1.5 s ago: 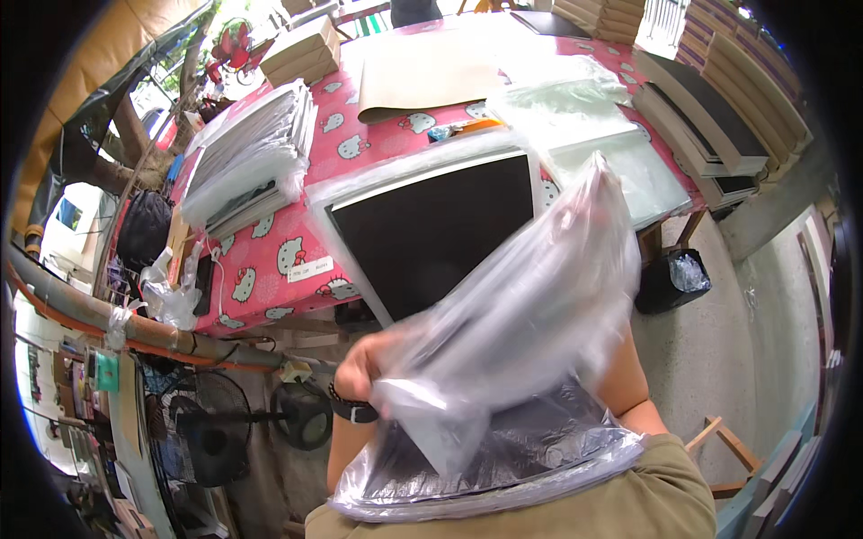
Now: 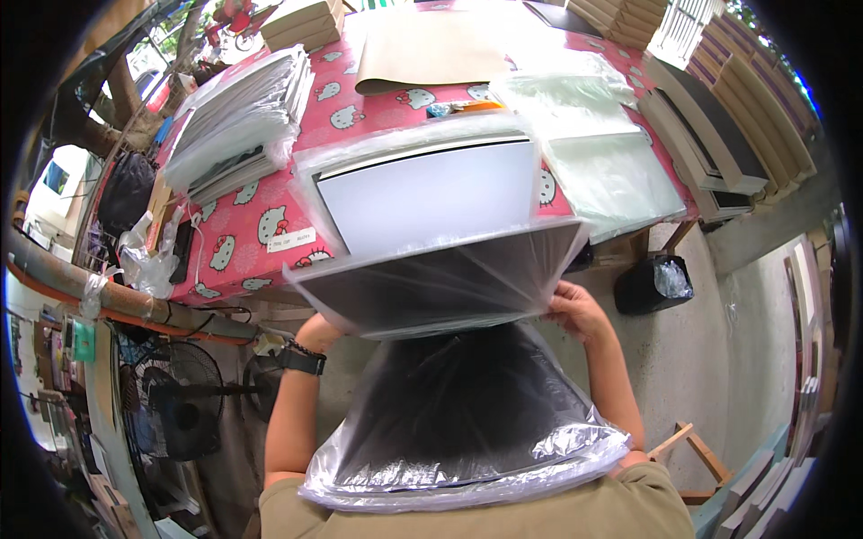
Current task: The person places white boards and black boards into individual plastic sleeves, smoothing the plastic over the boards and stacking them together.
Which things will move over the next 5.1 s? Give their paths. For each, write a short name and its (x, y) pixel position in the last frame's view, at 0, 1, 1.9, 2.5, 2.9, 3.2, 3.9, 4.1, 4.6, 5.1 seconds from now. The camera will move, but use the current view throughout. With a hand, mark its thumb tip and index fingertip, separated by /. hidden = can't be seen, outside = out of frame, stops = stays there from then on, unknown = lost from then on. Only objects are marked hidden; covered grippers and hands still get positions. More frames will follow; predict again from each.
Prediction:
black and white board: (438, 286) (459, 413) stops
clear plastic sleeve: (438, 286) (459, 417) stops
bunch of clear plastic sleeves: (614, 182) (614, 182) (624, 184) (464, 311) (441, 283) (436, 290) (450, 298) (452, 291) (446, 290) (432, 292)
left hand: (360, 311)/(365, 301) (361, 318)/(359, 322) (326, 317)/(327, 314) (458, 293)/(455, 245) (424, 235)/(433, 236) (441, 258)/(442, 253) (426, 260)/(435, 251) (414, 269)/(426, 252) (405, 243)/(422, 249) (385, 247)/(392, 244)
right hand: (548, 299)/(542, 289) (550, 277)/(554, 269) (646, 172)/(641, 173) (466, 209)/(459, 222) (457, 230)/(461, 232) (453, 237)/(458, 233) (451, 239)/(459, 250) (469, 225)/(471, 236) (464, 237)/(464, 246) (472, 262)/(461, 272)

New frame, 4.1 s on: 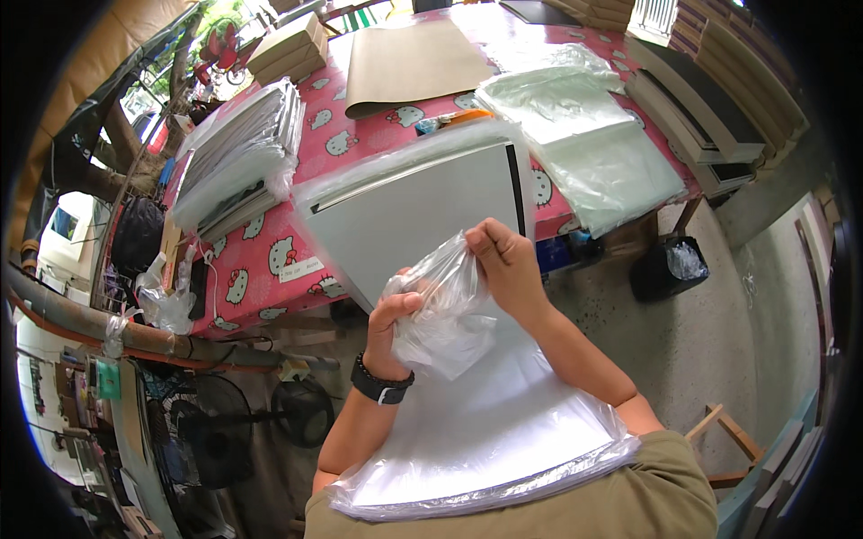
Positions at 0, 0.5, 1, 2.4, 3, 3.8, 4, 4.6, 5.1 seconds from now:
black and white board: (418, 222) (418, 222) (418, 222) (418, 222) (418, 222) (427, 307) (437, 304) (455, 302) (482, 416)
bunch of clear plastic sleeves: (442, 310) (444, 306) (433, 306) hidden hidden (333, 367) (365, 388) (388, 368) (400, 357)
clear plastic sleeve: hidden hidden hidden (473, 352) (387, 353) (433, 278) (439, 298) (455, 299) (483, 420)
left hand: (414, 288)/(425, 270) (404, 264)/(423, 267) (385, 270)/(393, 265) (318, 400)/(348, 393) (291, 350)/(300, 316) (319, 290)/(324, 295) (358, 317)/(365, 316) (408, 349)/(403, 340) (409, 356)/(405, 355)
right hand: (464, 239)/(469, 249) (462, 251)/(463, 259) (469, 276)/(460, 286) (636, 332)/(586, 340) (581, 318)/(511, 334) (533, 215)/(523, 213) (551, 261)/(539, 250) (547, 302)/(544, 309) (543, 344)/(543, 344)

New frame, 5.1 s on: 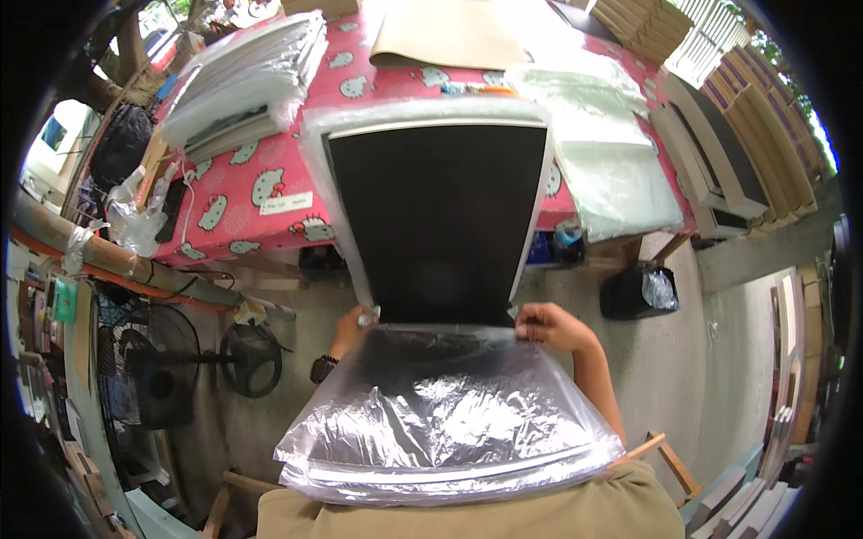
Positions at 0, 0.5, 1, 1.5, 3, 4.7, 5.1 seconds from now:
black and white board: (445, 393) (442, 381) (441, 374) (445, 394) stops
bunch of clear plastic sleeves: (367, 318) (363, 312) (269, 303) (359, 253) (424, 262) (248, 263) (349, 260)
clear plastic sleeve: (445, 398) (442, 387) (435, 379) (445, 399) stops
clear plastic sleeve: hidden hidden hidden hidden (458, 220) (407, 296) (437, 180)
left hand: (375, 319)/(371, 317) (372, 310)/(368, 307) (170, 272)/(163, 266) (360, 181)/(410, 170) (387, 235)/(403, 214) (266, 263)/(267, 260) (333, 181)/(329, 138)
right hand: (519, 331)/(518, 332) (510, 287)/(513, 284) (587, 395)/(504, 392) (451, 238)/(449, 234) (483, 240)/(467, 243) (585, 308)/(549, 291) (547, 173)/(547, 133)

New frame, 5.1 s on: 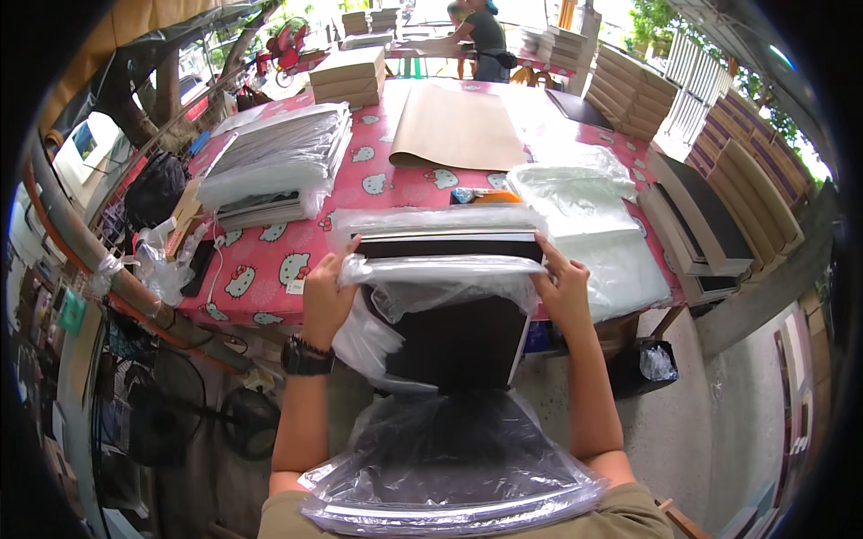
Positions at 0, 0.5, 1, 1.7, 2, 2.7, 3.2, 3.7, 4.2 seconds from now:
black and white board: (445, 323) (453, 375) (454, 448) (449, 317) (448, 358) (447, 473) (448, 474) (453, 450) (453, 450)
bunch of clear plastic sleeves: (367, 344) (338, 403) (377, 386) hidden hidden (336, 393) (395, 349) (438, 333) (423, 332)
clear plastic sleeve: (445, 280) (458, 364) (459, 453) (446, 315) (447, 354) (449, 478) (448, 477) (452, 455) (452, 455)
left hand: (356, 274)/(355, 236) (363, 357)/(368, 351) (388, 401)/(386, 390) (377, 394)/(371, 371) (368, 401)/(361, 393) (335, 380)/(339, 372) (355, 263)/(400, 247) (445, 321)/(450, 309) (432, 313)/(439, 310)
right hand: (538, 270)/(538, 234) (565, 340)/(553, 322) (516, 379)/(514, 377) (522, 376)/(523, 348) (524, 379)/(523, 368) (520, 394)/(515, 383) (457, 411)/(453, 399) (453, 322)/(454, 320) (452, 318)/(455, 324)

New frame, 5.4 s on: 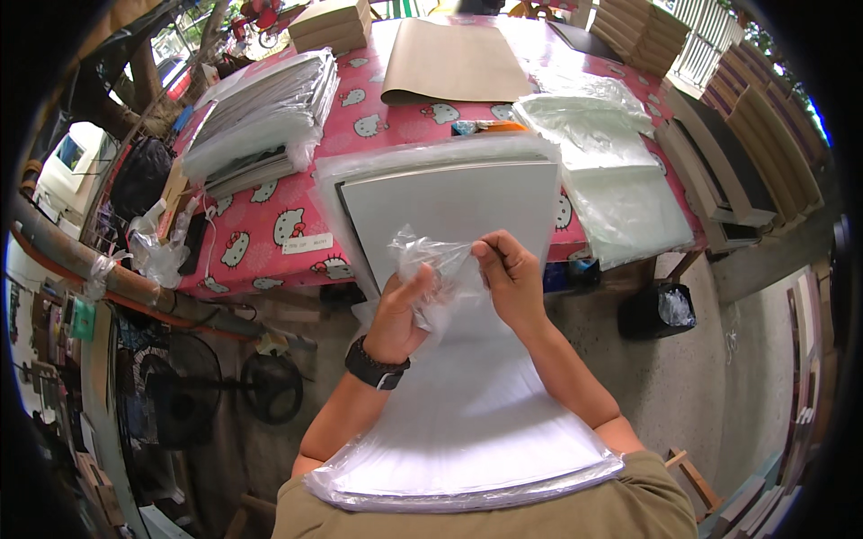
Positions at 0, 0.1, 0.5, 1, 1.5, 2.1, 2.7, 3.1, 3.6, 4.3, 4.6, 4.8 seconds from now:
black and white board: (452, 216) (452, 216) (452, 216) (452, 216) (452, 216) (452, 216) (452, 216) (457, 262) (468, 287) (473, 394) (467, 411) (459, 412)
bunch of clear plastic sleeves: (438, 276) (437, 289) (442, 289) (299, 314) (270, 326) (274, 309) (278, 296) (362, 303) (324, 296) (380, 339) (350, 364) (320, 316)
clear plastic sleeve: hidden hidden (469, 273) (571, 252) (431, 359) (453, 326) (448, 312) (470, 211) (479, 253) (475, 398) (467, 416) (458, 417)
left hand: (421, 258)/(442, 264) (431, 264)/(445, 269) (410, 268)/(429, 276) (196, 343)/(195, 329) (344, 319)/(378, 336) (294, 322)/(330, 318) (282, 303)/(298, 262) (343, 209)/(334, 174) (322, 254)/(327, 252) (394, 341)/(394, 348) (343, 328)/(332, 319) (305, 271)/(315, 251)
right hand: (475, 247)/(474, 257) (475, 250)/(475, 260) (491, 252)/(485, 256) (690, 216)/(680, 219) (513, 385)/(507, 384) (601, 337)/(568, 314) (571, 289)/(561, 274) (568, 205)/(564, 184) (595, 236)/(586, 235) (530, 323)/(532, 319) (546, 296)/(544, 292) (536, 396)/(494, 389)

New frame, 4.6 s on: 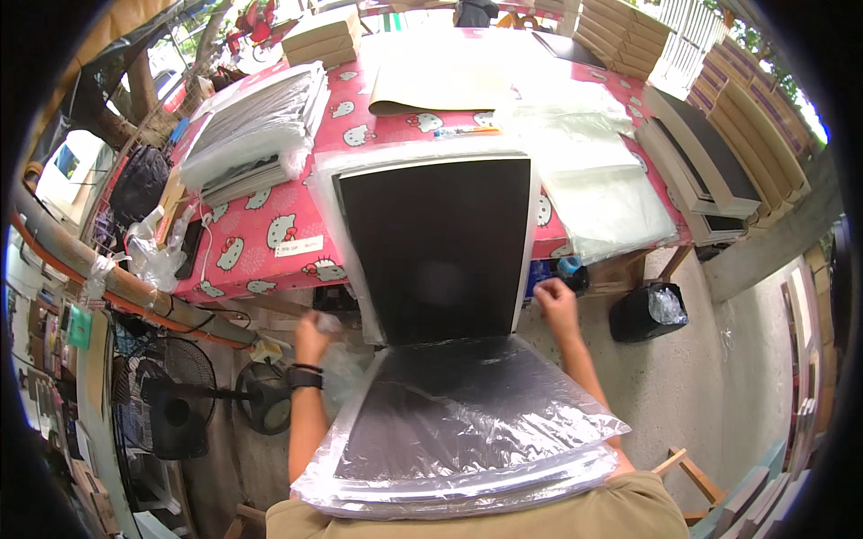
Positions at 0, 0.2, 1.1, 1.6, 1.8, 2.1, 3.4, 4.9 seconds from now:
bunch of clear plastic sleeves: (344, 361) (316, 303) (431, 288) (429, 279) (436, 279) (438, 290) (409, 318) (495, 319)
left hand: (338, 326)/(327, 316) (303, 259)/(314, 242) (419, 239)/(443, 226) (441, 259)/(446, 249) (439, 255)/(448, 246) (444, 260)/(448, 248) (366, 268)/(375, 269) (349, 353)/(380, 339)
right hand: (536, 294)/(534, 292) (525, 384)/(484, 379) (449, 263)/(449, 254) (461, 250)/(459, 254) (468, 243)/(465, 248) (460, 254)/(462, 259) (579, 216)/(574, 212) (607, 291)/(557, 277)

